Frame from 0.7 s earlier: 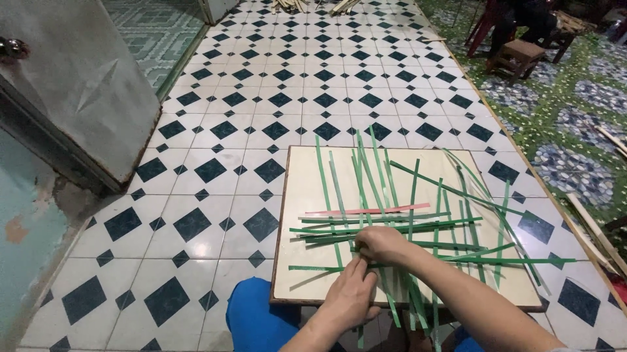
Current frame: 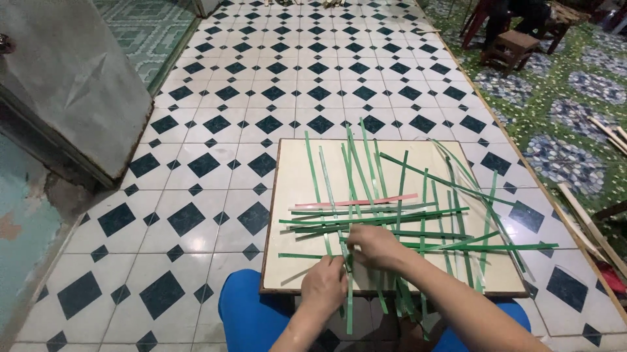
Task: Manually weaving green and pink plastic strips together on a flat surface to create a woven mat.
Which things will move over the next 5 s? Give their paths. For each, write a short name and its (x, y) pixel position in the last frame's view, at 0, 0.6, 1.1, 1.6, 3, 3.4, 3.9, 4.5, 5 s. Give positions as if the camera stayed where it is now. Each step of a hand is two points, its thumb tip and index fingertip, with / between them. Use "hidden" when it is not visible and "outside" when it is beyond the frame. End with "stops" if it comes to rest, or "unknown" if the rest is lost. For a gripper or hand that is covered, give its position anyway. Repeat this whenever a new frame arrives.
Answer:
green plastic strip: (362, 227) (353, 231) stops
dark green plastic strip: (451, 246) (451, 246) (451, 246) (451, 246) (451, 246) (442, 239) (424, 242) stops
left hand: (344, 275)/(342, 260) (346, 269)/(338, 278) (351, 279)/(346, 263) (344, 269)/(344, 260) (360, 279)/(361, 263) (362, 280)/(366, 269) (363, 276)/(364, 269) (344, 283)/(341, 277) (342, 279)/(339, 278)
right hand: (353, 250)/(351, 252) (365, 290)/(365, 293) (354, 246)/(351, 242) (351, 243)/(354, 245) (476, 257)/(476, 252) (486, 244)/(483, 241) (488, 198)/(487, 193) (337, 248)/(340, 243) (338, 253)/(341, 251)

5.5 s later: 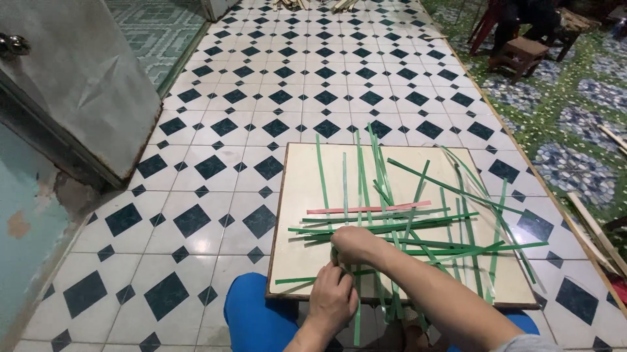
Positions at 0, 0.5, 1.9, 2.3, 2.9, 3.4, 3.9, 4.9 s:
long green plastic strip: (394, 269) (393, 270) (394, 270) (387, 273) (382, 271) (379, 272) (384, 274) (385, 270)
pale green plastic strip: (349, 244) (349, 244) (351, 243) (350, 242) (350, 242) (350, 242) (350, 243) (348, 231)
dark green plastic strip: (439, 252) (439, 252) (439, 252) (439, 252) (415, 251) (407, 252) stops
green plastic strip: (431, 256) (431, 256) (431, 256) (431, 256) (417, 263) (415, 267) (406, 266) (401, 251)
left hand: (352, 286)/(348, 284) (353, 291)/(349, 284) (356, 288)/(350, 288) (360, 287)/(362, 273) (358, 285)/(359, 274) (381, 291)/(371, 288) (386, 302)/(381, 297) (373, 267)/(377, 255)
right hand: (344, 261)/(344, 260) (346, 261)/(345, 259) (327, 247)/(328, 246) (433, 249)/(432, 252) (421, 255)/(417, 256) (417, 278)/(418, 268) (415, 276)/(411, 268) (418, 177)/(433, 168)

